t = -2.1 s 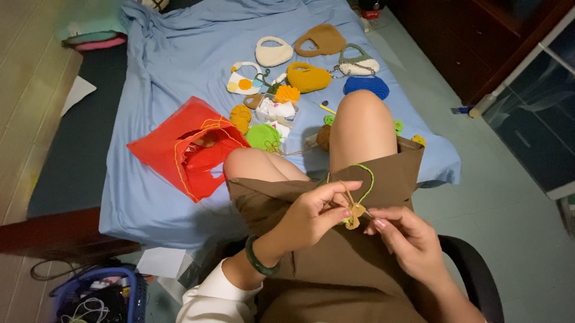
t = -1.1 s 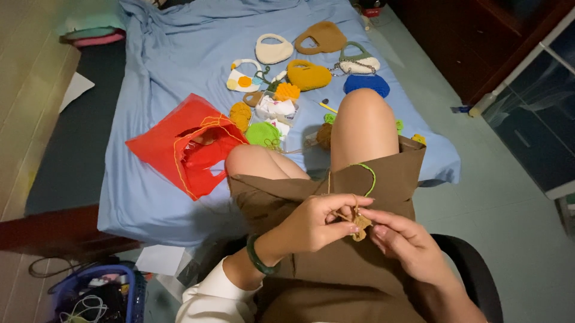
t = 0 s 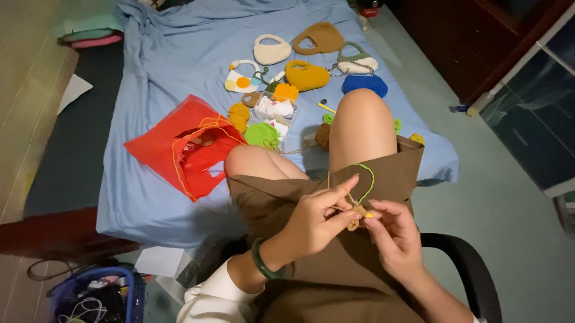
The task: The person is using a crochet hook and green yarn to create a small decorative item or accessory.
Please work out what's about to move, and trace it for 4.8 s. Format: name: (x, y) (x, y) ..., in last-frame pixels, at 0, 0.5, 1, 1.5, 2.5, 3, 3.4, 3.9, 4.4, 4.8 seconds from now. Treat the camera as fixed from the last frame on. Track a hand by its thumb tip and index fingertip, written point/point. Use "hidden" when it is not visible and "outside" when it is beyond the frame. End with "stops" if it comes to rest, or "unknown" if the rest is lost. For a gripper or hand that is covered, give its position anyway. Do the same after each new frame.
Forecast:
yellow-handled crochet hook: (368, 215) (366, 215) (361, 216) (355, 218) (370, 230) (371, 218) (370, 230) (369, 219) (379, 217) (366, 219)
small tan and green crochet piece: (355, 218) (351, 214) (345, 213) (333, 211) (336, 209) (338, 208) (341, 208) (350, 218) stops
left hand: (354, 213)/(351, 203) (347, 210)/(352, 201) (340, 208)/(348, 173) (330, 214)/(347, 178) (350, 214)/(366, 187) (344, 212)/(353, 175) (349, 215)/(360, 184) (356, 223)/(364, 216) (355, 225)/(364, 199) (355, 225)/(361, 178)
right hand: (370, 222)/(372, 206) (370, 222)/(370, 209) (366, 223)/(362, 214) (364, 228)/(356, 218) (370, 218)/(361, 210) (371, 226)/(380, 205) (372, 223)/(360, 207) (374, 220)/(369, 220) (374, 226)/(372, 213) (367, 226)/(355, 216)

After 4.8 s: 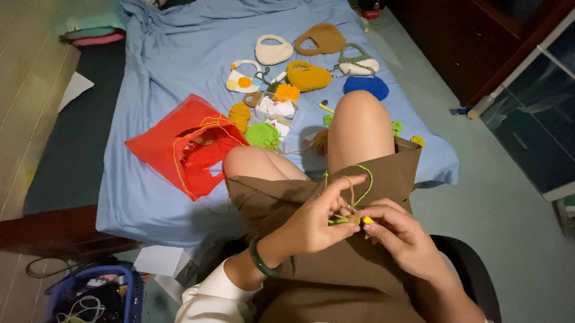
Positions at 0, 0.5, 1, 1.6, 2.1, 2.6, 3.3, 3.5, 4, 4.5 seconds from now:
small tan and green crochet piece: (349, 220) (353, 214) (339, 216) (328, 207) (348, 228) (341, 227) (333, 227) (331, 228) (329, 228) (343, 234)
left hand: (356, 225)/(364, 179) (356, 217)/(358, 173) (346, 214)/(346, 164) (331, 208)/(345, 167) (355, 217)/(361, 180) (347, 215)/(376, 197) (344, 210)/(353, 176) (343, 210)/(353, 177) (340, 210)/(353, 180) (354, 224)/(368, 199)
right hand: (368, 226)/(357, 217) (373, 221)/(364, 198) (368, 221)/(366, 211) (366, 226)/(360, 218) (372, 228)/(360, 207) (368, 227)/(357, 216) (367, 225)/(362, 214) (366, 226)/(361, 216) (365, 228)/(361, 218) (370, 230)/(361, 210)

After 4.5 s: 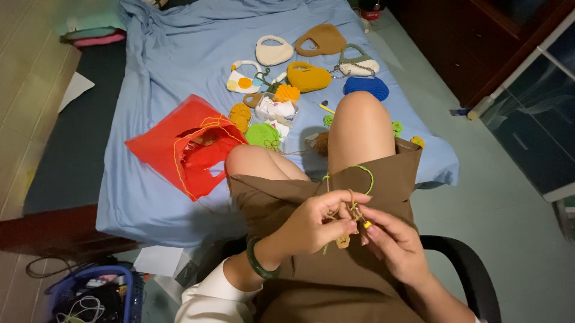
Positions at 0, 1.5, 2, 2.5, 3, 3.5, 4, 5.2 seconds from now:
yellow-handled crochet hook: (367, 224) (373, 223) (374, 221) (379, 215) (380, 216) (379, 216) (384, 217) (380, 219)
small tan and green crochet piece: (343, 235) (346, 218) (348, 219) (351, 212) (355, 213) (360, 219) (365, 219) (352, 212)
left hand: (355, 225)/(368, 200) (352, 225)/(363, 190) (350, 225)/(361, 188) (351, 219)/(356, 180) (346, 214)/(356, 178) (352, 221)/(364, 184) (345, 229)/(366, 186) (348, 214)/(355, 179)
right hand: (371, 231)/(361, 211) (378, 230)/(368, 212) (378, 226)/(368, 211) (385, 222)/(377, 206) (384, 223)/(377, 207) (385, 224)/(378, 207) (390, 225)/(384, 207) (384, 226)/(376, 210)

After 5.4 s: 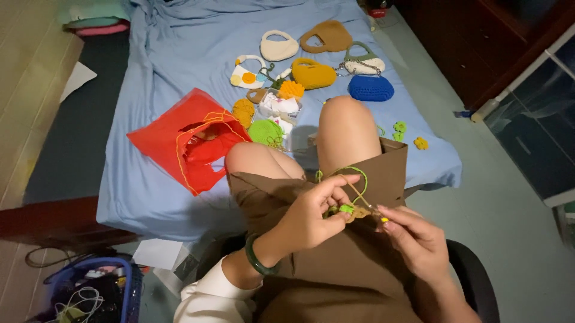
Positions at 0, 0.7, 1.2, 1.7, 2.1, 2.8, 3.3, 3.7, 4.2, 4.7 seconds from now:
yellow-handled crochet hook: (384, 220) (360, 210) (358, 208) (374, 218) (369, 219) (365, 220) (362, 221) (371, 225) (372, 229) (386, 242)
small tan and green crochet piece: (354, 212) (345, 208) (349, 206) (360, 213) (354, 210) (356, 216) (353, 221) (354, 224) (359, 224) (371, 243)
left hand: (348, 214)/(357, 179) (345, 212)/(354, 180) (340, 209)/(361, 183) (354, 214)/(370, 191) (356, 220)/(379, 202) (349, 222)/(370, 198) (348, 216)/(365, 176) (351, 217)/(367, 179) (345, 214)/(370, 189) (347, 230)/(372, 198)
right hand: (386, 226)/(378, 211) (384, 229)/(367, 212) (383, 228)/(365, 210) (377, 226)/(372, 205) (380, 228)/(366, 209) (383, 229)/(365, 211) (380, 232)/(365, 215) (373, 232)/(368, 206) (373, 234)/(365, 214) (387, 245)/(372, 229)

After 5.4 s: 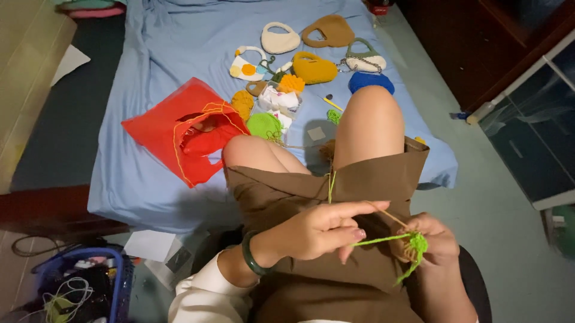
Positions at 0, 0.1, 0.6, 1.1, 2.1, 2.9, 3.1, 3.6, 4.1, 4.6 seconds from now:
yellow-handled crochet hook: (385, 232) (385, 231) (383, 226) (382, 224) (373, 218) (369, 220) (365, 219) (358, 214) (358, 218) (372, 223)
small tan and green crochet piece: (413, 245) (412, 246) (365, 222) (366, 219) (366, 211) (360, 213) (355, 210) (350, 208) (349, 213) (347, 212)
left hand: (362, 234)/(387, 205) (359, 231)/(386, 206) (356, 206)/(370, 179) (363, 233)/(374, 172) (361, 212)/(353, 164) (363, 216)/(332, 147) (358, 216)/(331, 145) (348, 214)/(336, 144) (342, 215)/(347, 158) (357, 217)/(362, 168)
right hand: (418, 243)/(400, 236) (417, 243)/(397, 238) (387, 233)/(372, 214) (386, 231)/(375, 208) (379, 227)/(374, 210) (368, 227)/(367, 210) (369, 225)/(363, 205) (373, 227)/(359, 202) (374, 233)/(356, 208) (376, 232)/(360, 208)

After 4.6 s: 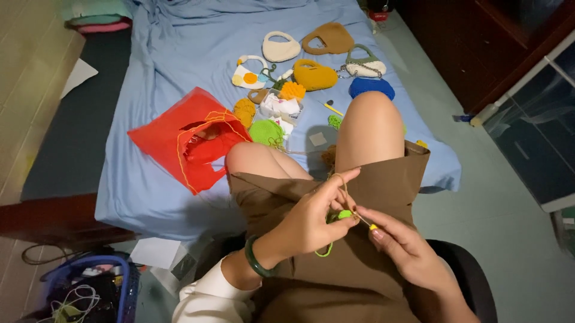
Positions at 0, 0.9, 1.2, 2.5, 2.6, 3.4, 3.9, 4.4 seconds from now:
yellow-handled crochet hook: (372, 226) (371, 231) (372, 231) (358, 221) (358, 223) (359, 226) (366, 233) (368, 232)
small tan and green crochet piece: (346, 215) (346, 219) (345, 220) (337, 215) (336, 215) (335, 217) (342, 219) (352, 226)
left hand: (356, 220)/(360, 172) (363, 230)/(358, 166) (361, 234)/(353, 159) (349, 226)/(353, 165) (346, 226)/(354, 166) (347, 231)/(358, 172) (359, 228)/(364, 175) (366, 237)/(371, 181)
right hand: (376, 235)/(360, 211) (376, 235)/(369, 212) (377, 237)/(374, 212) (376, 234)/(365, 224) (376, 236)/(364, 225) (374, 238)/(366, 230) (371, 239)/(358, 217) (373, 236)/(363, 214)

